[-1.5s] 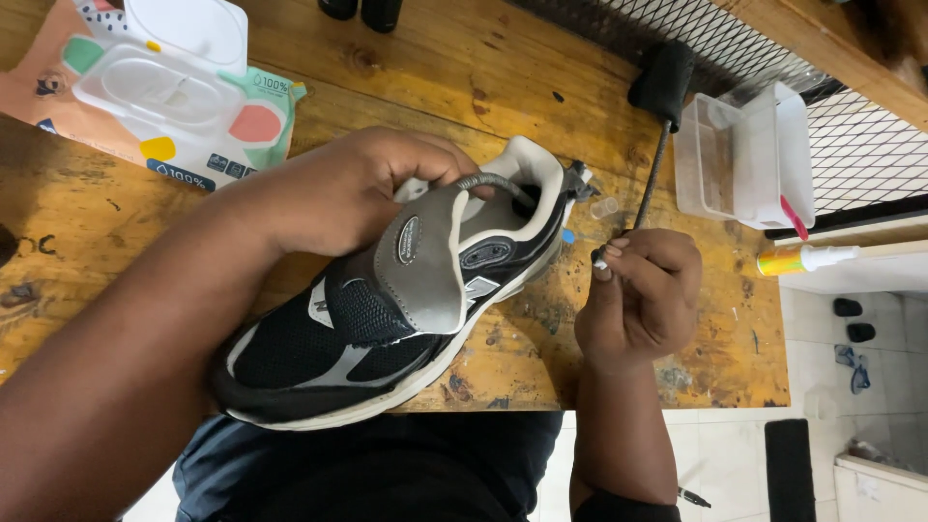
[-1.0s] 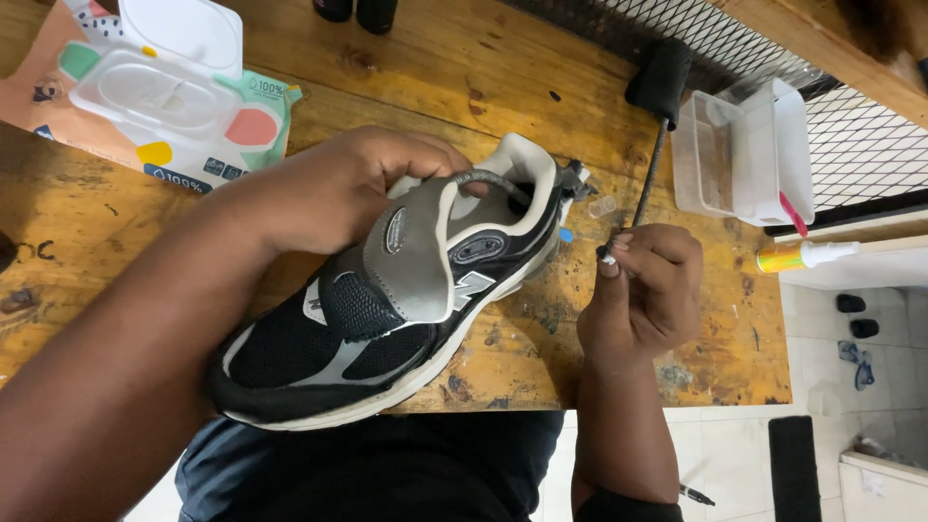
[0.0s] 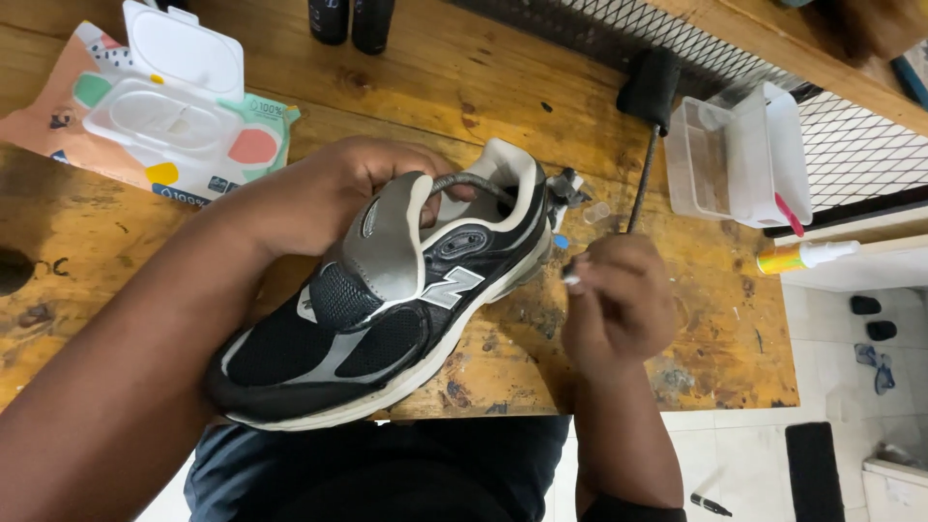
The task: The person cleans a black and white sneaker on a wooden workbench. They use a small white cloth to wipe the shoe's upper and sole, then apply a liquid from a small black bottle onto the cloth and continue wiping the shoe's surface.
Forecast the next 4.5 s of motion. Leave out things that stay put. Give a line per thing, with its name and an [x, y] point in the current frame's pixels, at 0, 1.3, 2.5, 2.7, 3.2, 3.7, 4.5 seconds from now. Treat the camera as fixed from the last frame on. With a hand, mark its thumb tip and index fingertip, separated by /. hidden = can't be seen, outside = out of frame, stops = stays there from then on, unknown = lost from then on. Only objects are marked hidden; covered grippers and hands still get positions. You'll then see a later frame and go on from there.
small stained white cloth: [571, 276] hidden hidden hidden hidden hidden [591, 266]
left hand: [437, 214]/[456, 213] [430, 201]/[437, 216] [431, 204]/[431, 212] [433, 206]/[456, 211] [431, 205]/[458, 200] [428, 198]/[463, 194] [425, 207]/[452, 208]
right hand: [580, 271]/[576, 275] [466, 310]/[475, 308] [476, 302]/[480, 298] [474, 301]/[479, 300] [472, 304]/[477, 303] [483, 303]/[482, 293] [595, 271]/[597, 268]

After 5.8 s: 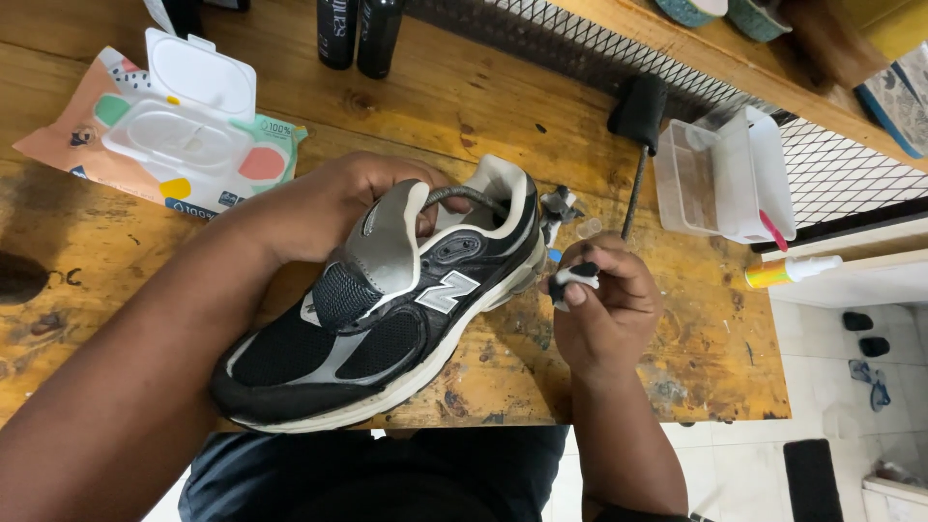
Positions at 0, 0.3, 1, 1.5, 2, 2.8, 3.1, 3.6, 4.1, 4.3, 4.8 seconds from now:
small stained white cloth: [573, 280] [572, 282] [475, 334] [586, 294] [586, 285] [567, 276] [567, 277] [552, 286] [553, 285] [551, 289] [540, 296]
left hand: [430, 226]/[466, 208] [432, 228]/[456, 221] [430, 228]/[453, 224] [432, 227]/[461, 218] [436, 230]/[462, 215] [429, 223]/[467, 208] [431, 224]/[429, 237] [427, 222]/[463, 215] [431, 228]/[467, 215] [425, 231]/[452, 229] [428, 226]/[468, 209]
right hand: [569, 287]/[592, 256] [562, 292]/[584, 268] [483, 326]/[484, 326] [581, 296]/[595, 289] [586, 294]/[593, 294] [550, 299]/[574, 277] [545, 297]/[576, 278] [541, 301]/[564, 287] [544, 298]/[562, 283] [547, 297]/[557, 289] [546, 301]/[552, 290]

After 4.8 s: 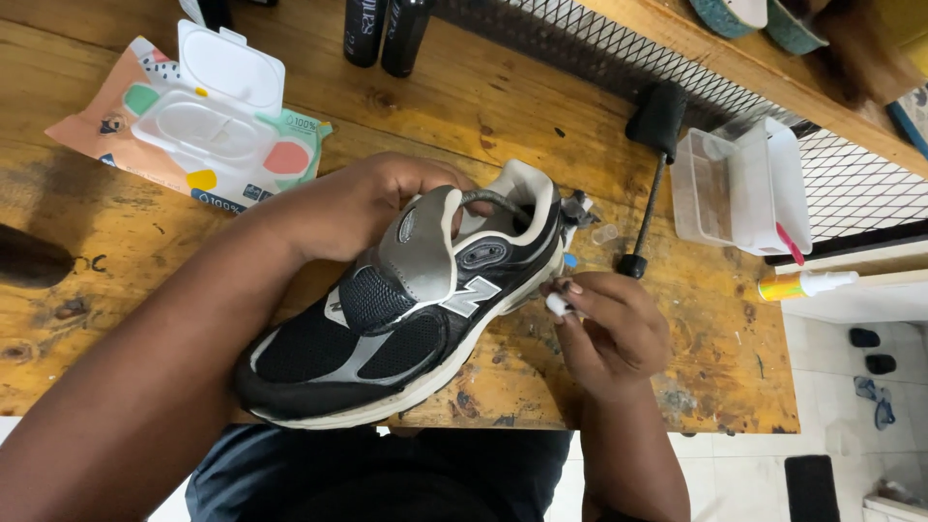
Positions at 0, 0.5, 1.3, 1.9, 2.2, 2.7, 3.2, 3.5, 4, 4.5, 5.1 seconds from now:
small stained white cloth: [558, 302] [501, 325] [507, 348] [517, 353] [521, 351] [506, 366] [497, 377] [499, 381] [515, 357] stops
left hand: [448, 227]/[488, 212] [457, 229]/[479, 219] [463, 233]/[456, 237] [466, 236]/[460, 238] [465, 236]/[461, 237] [462, 234]/[457, 239] [463, 233]/[456, 238] [464, 232]/[458, 239] [462, 234]/[455, 237] stops
right hand: [563, 306]/[571, 296] [507, 328]/[509, 332] [504, 314]/[494, 325] [503, 316]/[494, 323] [499, 314]/[495, 322] [487, 327]/[480, 335] [478, 336]/[473, 342] [475, 342]/[465, 345] [492, 318]/[484, 327] stops

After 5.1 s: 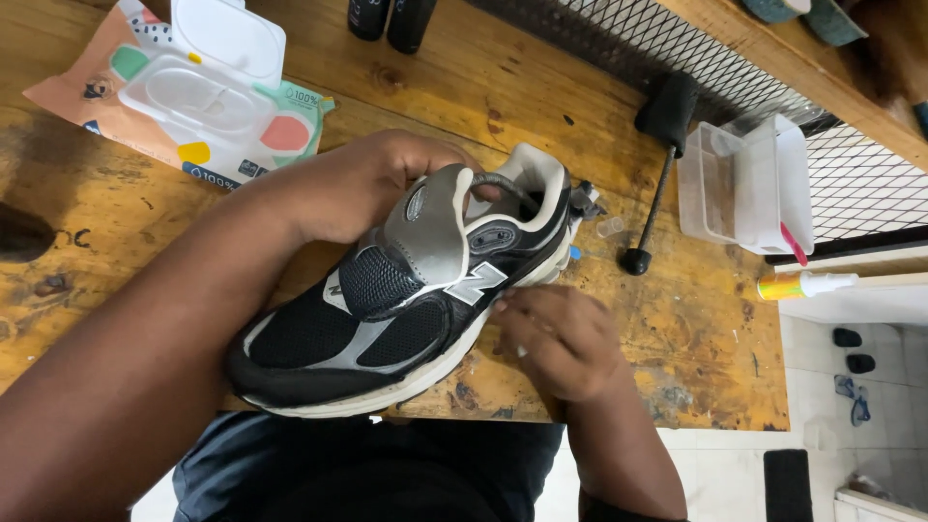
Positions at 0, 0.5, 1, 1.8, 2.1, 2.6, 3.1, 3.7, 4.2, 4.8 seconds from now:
small stained white cloth: [521, 349] [510, 360] [528, 341] [617, 293] [618, 289] [611, 281] [513, 305] hidden hidden hidden
right hand: [496, 316]/[491, 319] [491, 319]/[484, 324] [504, 303]/[498, 311] [611, 302]/[621, 291] [617, 299]/[625, 287] [613, 293]/[625, 281] [519, 320]/[521, 314] [500, 308]/[498, 315] [512, 301]/[510, 303] [517, 297]/[516, 301]

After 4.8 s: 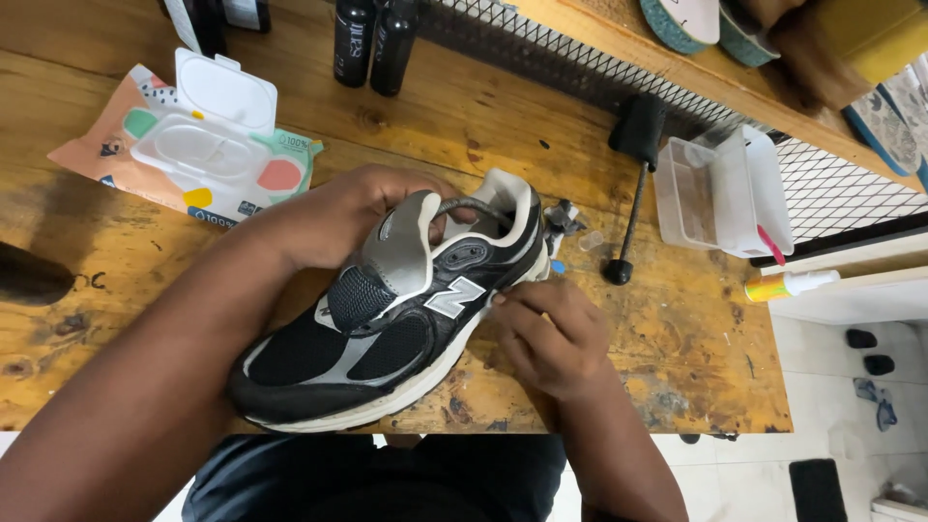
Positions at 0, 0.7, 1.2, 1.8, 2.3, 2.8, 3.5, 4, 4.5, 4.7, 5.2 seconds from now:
small stained white cloth: hidden [602, 265] [610, 246] [612, 250] [609, 245] [617, 256] [630, 257] [632, 259] [625, 267] [625, 266] [635, 263]
right hand: [495, 310]/[494, 314] [613, 274]/[616, 263] [611, 265]/[628, 239] [615, 262]/[628, 245] [616, 262]/[631, 240] [627, 264]/[633, 251] [636, 262]/[646, 256] [643, 264]/[652, 254] [646, 265]/[647, 253] [646, 265]/[644, 253] [658, 258]/[648, 239]

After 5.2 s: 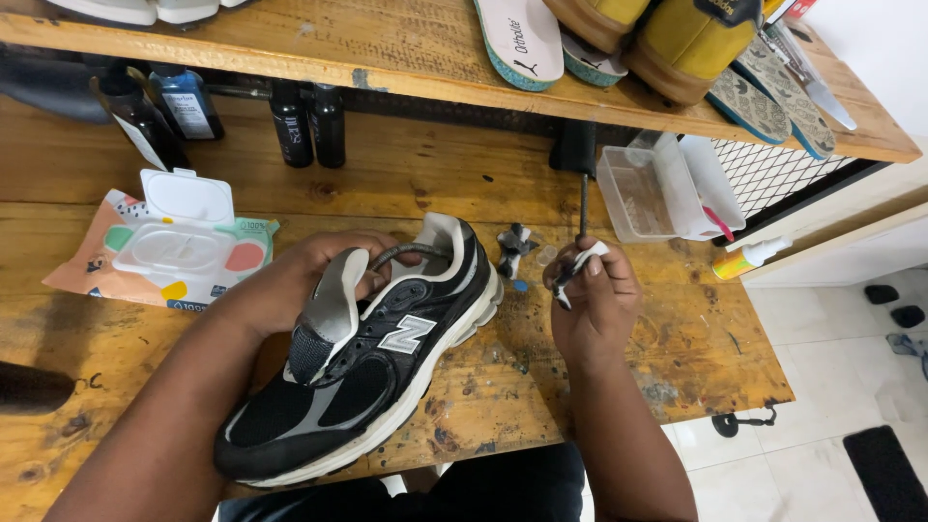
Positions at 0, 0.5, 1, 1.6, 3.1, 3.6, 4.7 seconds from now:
black and white sneaker: [364, 357] [362, 358] [364, 358] [367, 353] [368, 339] [367, 331] [377, 339]
left hand: [375, 272]/[377, 282] [383, 271]/[384, 284] [388, 277]/[385, 288] [389, 277]/[380, 286] [387, 266]/[368, 272] [371, 249]/[362, 264] [382, 250]/[382, 253]
right hand: [594, 258]/[582, 242] [597, 260]/[585, 243] [595, 261]/[583, 251] [594, 263]/[581, 254] [592, 268]/[578, 257] [588, 268]/[575, 258] [579, 266]/[568, 257]

